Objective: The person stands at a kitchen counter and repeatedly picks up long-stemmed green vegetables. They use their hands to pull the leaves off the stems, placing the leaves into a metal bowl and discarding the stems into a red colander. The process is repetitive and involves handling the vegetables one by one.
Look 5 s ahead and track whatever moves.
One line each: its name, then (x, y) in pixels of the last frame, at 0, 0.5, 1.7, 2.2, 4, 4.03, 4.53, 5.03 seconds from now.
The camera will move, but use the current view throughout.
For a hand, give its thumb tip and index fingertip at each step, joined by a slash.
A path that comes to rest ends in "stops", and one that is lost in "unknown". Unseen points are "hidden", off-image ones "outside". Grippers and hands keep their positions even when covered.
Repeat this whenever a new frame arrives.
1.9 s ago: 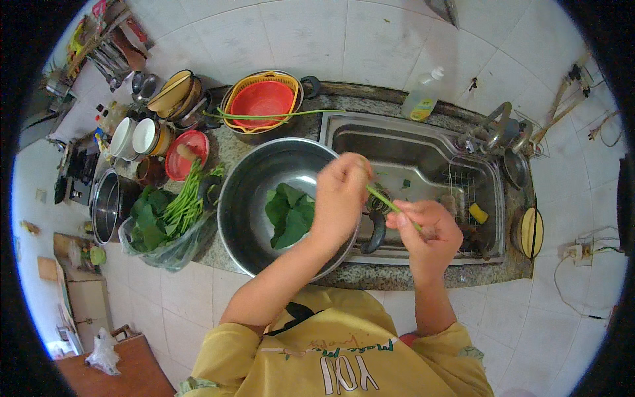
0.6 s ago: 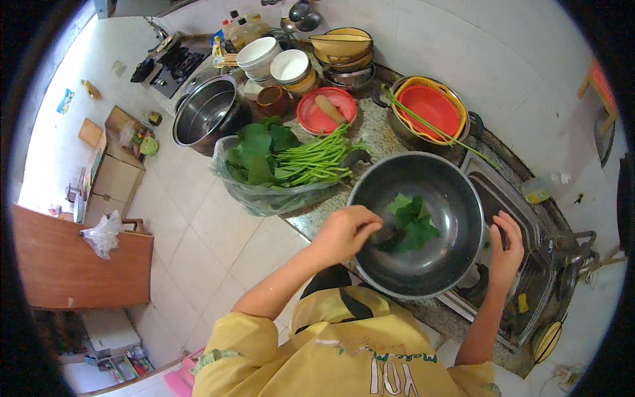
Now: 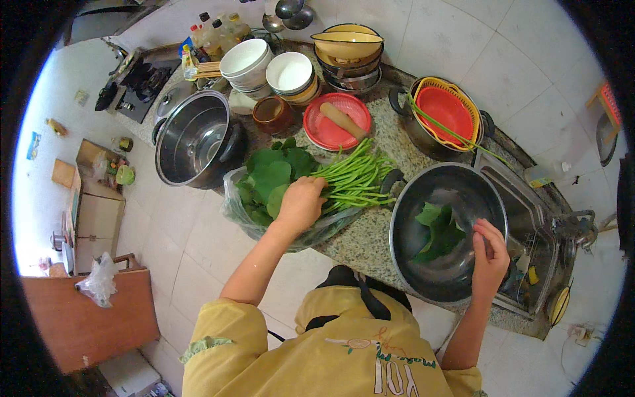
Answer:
thick light green vegetable stem: hidden (296, 155) (296, 157) (186, 164) (488, 214) (488, 213) (476, 184) (494, 229)
thin green vegetable stem: hidden hidden hidden (175, 141) (532, 210) (533, 211) (547, 259) (508, 227)
heart-shaped green leaf: hidden hidden hidden (228, 165) (495, 247) (496, 248) (490, 243) (468, 265)
broad green leaf: hidden hidden hidden (272, 186) (425, 280) (426, 284) (439, 290) (427, 278)
left hand: (322, 199)/(323, 188) (287, 176)/(290, 173) (297, 182)/(298, 177) (238, 166)/(249, 156) (479, 268)/(481, 232) (480, 271)/(482, 232) (480, 223)/(482, 220) (475, 249)/(472, 244)
right hand: (477, 236)/(478, 228) (372, 224)/(369, 213) (315, 163)/(310, 155) (324, 205)/(312, 183) (508, 224)/(508, 223) (510, 224)/(510, 224) (517, 248)/(521, 246) (486, 251)/(500, 226)

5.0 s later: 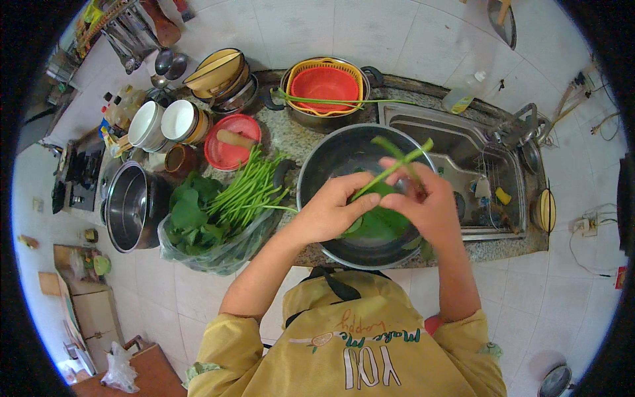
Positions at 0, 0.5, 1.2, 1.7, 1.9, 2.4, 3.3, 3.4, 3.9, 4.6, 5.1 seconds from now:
thick light green vegetable stem: (391, 170) (373, 163) (372, 150) (352, 132) (338, 134) (343, 137) (346, 149) (312, 135) (382, 155) (397, 192) (325, 128)
thin green vegetable stem: (402, 161) (391, 167) (419, 167) (421, 166) (418, 168) (458, 160) (422, 170) (430, 170) (430, 170) (433, 160) (416, 168)
heart-shaped green leaf: (379, 218) (376, 212) (369, 208) (371, 182) (369, 182) (369, 185) (374, 212) (381, 210) (379, 210) (388, 221) (380, 211)
broad green leaf: (333, 249) (324, 243) (339, 248) (338, 249) (339, 245) (337, 237) (336, 228) (336, 226) (343, 239) (296, 194) (336, 212)
rounded dark green leaf: (408, 237) (406, 245) (399, 249) (395, 258) (397, 259) (410, 245) (398, 251) (399, 250) (402, 251) (404, 259) (404, 250)
left hand: (377, 200)/(375, 196) (372, 202)/(363, 198) (379, 203)/(374, 196) (368, 191)/(365, 178) (362, 188)/(359, 173) (361, 191)/(358, 174) (356, 178)/(356, 187) (334, 164)/(337, 173) (369, 185)/(368, 189) (370, 199)/(377, 188) (342, 160)/(346, 159)
right hand: (386, 196)/(392, 164) (379, 195)/(382, 185) (392, 190)/(393, 190) (388, 192)/(390, 180) (383, 203)/(385, 182) (418, 174)/(415, 167) (386, 198)/(386, 195) (388, 198)/(388, 196) (389, 199)/(390, 194) (395, 199)/(391, 194) (385, 201)/(390, 184)

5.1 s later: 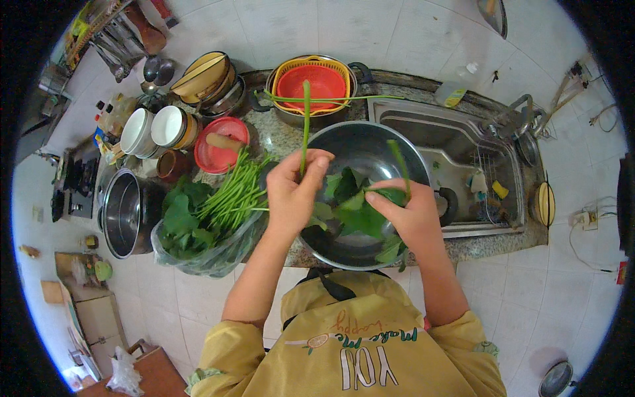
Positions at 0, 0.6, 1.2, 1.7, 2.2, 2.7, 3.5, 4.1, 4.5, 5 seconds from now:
thick light green vegetable stem: (306, 129) (428, 167) (516, 181) (463, 153) (398, 125) (393, 132) (409, 163) (434, 158) (438, 155) (434, 151)
thin green vegetable stem: (402, 166) (474, 157) (548, 199) (499, 145) (419, 147) (408, 163) (435, 161) (458, 151) (458, 149) (447, 156)
broad green leaf: (319, 213) (351, 235) (458, 159) (403, 184) (367, 192) (370, 212) (368, 218) (378, 192) (372, 199) (376, 220)
rounded dark green leaf: (391, 251) (413, 228) (487, 230) (440, 222) (398, 251) (401, 268) (394, 268) (397, 253) (393, 251) (381, 252)
left hand: (324, 161)/(329, 159) (377, 213)/(375, 212) (451, 177)/(462, 149) (419, 190)/(427, 164) (368, 185)/(366, 182) (360, 190)/(350, 201) (368, 184)/(365, 176) (354, 218)/(357, 211) (327, 205)/(333, 212) (374, 196)/(371, 166)
right hand: (370, 201)/(376, 183) (427, 163)/(424, 167) (530, 183)/(523, 182) (477, 147)/(466, 148) (387, 196)/(382, 149) (384, 200)/(377, 177) (387, 201)/(387, 197) (408, 175)/(405, 179) (407, 167)/(399, 173) (387, 176)/(383, 178)

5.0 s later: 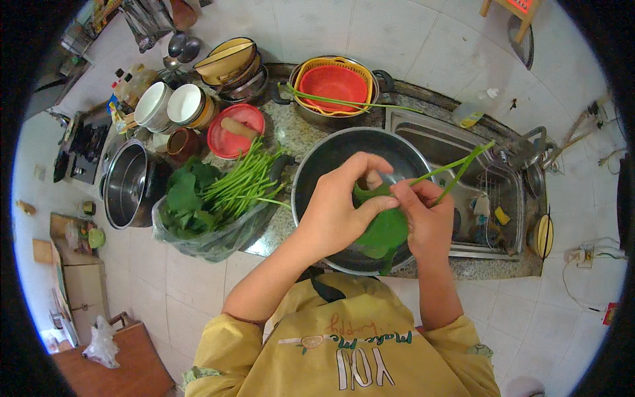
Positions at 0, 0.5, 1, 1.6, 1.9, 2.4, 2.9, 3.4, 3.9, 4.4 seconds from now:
thick light green vegetable stem: (446, 168) (454, 180) (461, 179) (458, 177) (453, 181) (449, 164) (451, 164) (508, 183) (448, 152) (447, 153)
thin green vegetable stem: (458, 175) (469, 174) (472, 182) (472, 182) (468, 177) (464, 170) (473, 166) (375, 164) (441, 176) (442, 172)
broad green leaf: (382, 226) (355, 202) (355, 218) (355, 218) (350, 215) (376, 214) (362, 210) (334, 192) (343, 216) (326, 197)
rounded dark green leaf: (382, 258) (390, 241) (392, 232) (393, 234) (388, 236) (403, 255) (377, 226) (366, 216) (371, 232) (372, 235)
left hand: (383, 203)/(384, 173) (375, 185)/(378, 191) (377, 202)/(382, 201) (376, 201)/(379, 200) (372, 188)/(374, 191) (401, 248)/(403, 202) (388, 214)/(384, 203) (364, 202)/(360, 193) (371, 204)/(362, 200) (347, 176)/(367, 198)
right hand: (399, 186)/(393, 187) (410, 182)/(407, 180) (409, 184)/(408, 179) (412, 182)/(411, 178) (409, 181)/(405, 180) (452, 158)/(440, 159) (462, 160)/(450, 159) (470, 189)/(467, 184) (388, 191)/(380, 197) (395, 193)/(386, 197)

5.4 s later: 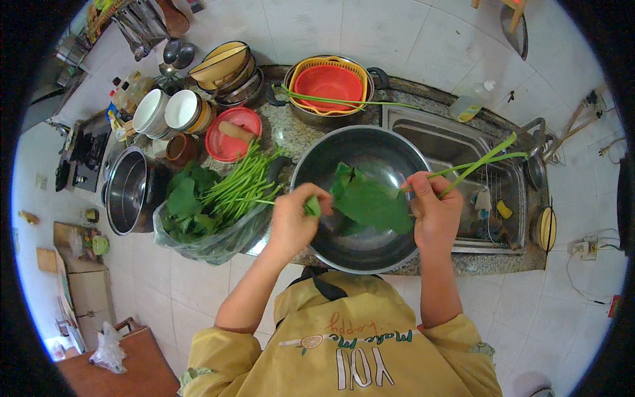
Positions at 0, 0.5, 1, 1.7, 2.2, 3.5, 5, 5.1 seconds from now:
thick light green vegetable stem: (478, 164) (469, 157) (492, 160) (476, 149) (432, 165) (324, 102) stops
thin green vegetable stem: (461, 167) (449, 163) (445, 164) (431, 160) (389, 179) (327, 104) stops
broad green leaf: (313, 205) (358, 203) (349, 198) (339, 191) (348, 226) stops
rounded dark green leaf: (373, 204) (377, 222) (335, 242) (351, 216) (342, 184) (342, 184) hidden hidden
left hand: (327, 203)/(327, 200) (384, 206)/(381, 187) (358, 208)/(369, 204) (363, 190)/(364, 185) (365, 150)/(369, 129) (295, 103)/(297, 101) (228, 213)/(226, 210) (227, 213)/(225, 209)
right hand: (416, 177)/(412, 180) (397, 183)/(396, 184) (432, 169)/(423, 170) (425, 168)/(413, 163) (392, 207)/(381, 202) (354, 107)/(349, 102) (288, 204)/(286, 194) (286, 207)/(283, 195)

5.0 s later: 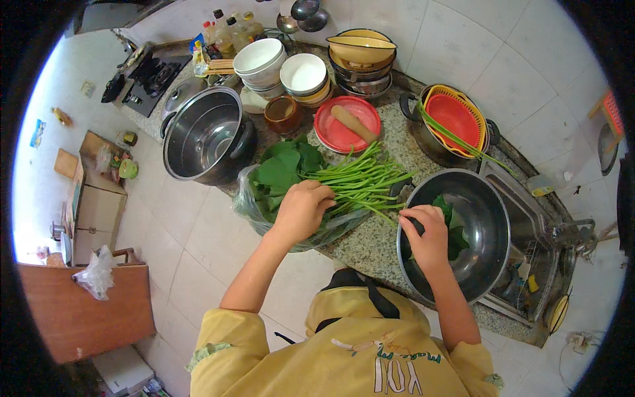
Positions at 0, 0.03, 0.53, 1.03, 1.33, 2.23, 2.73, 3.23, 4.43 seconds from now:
large green leaf with long stem: (347, 201) (347, 201) (372, 214) (438, 245) (464, 259) (470, 285) (476, 279) (485, 266) (514, 250)
left hand: (330, 206)/(329, 201) (333, 206)/(333, 201) (373, 236)/(375, 186) (418, 239)/(421, 236) (447, 256)/(455, 259) (481, 243)/(480, 236) (470, 207)/(465, 223) (458, 263)/(453, 267) (469, 291)/(475, 290)
right hand: (402, 222)/(403, 212) (399, 224)/(400, 211) (441, 220)/(435, 218) (496, 240)/(487, 237) (500, 241)/(489, 240) (489, 258)/(488, 255) (494, 255)/(493, 252) (500, 246)/(499, 243) (533, 254)/(534, 249)

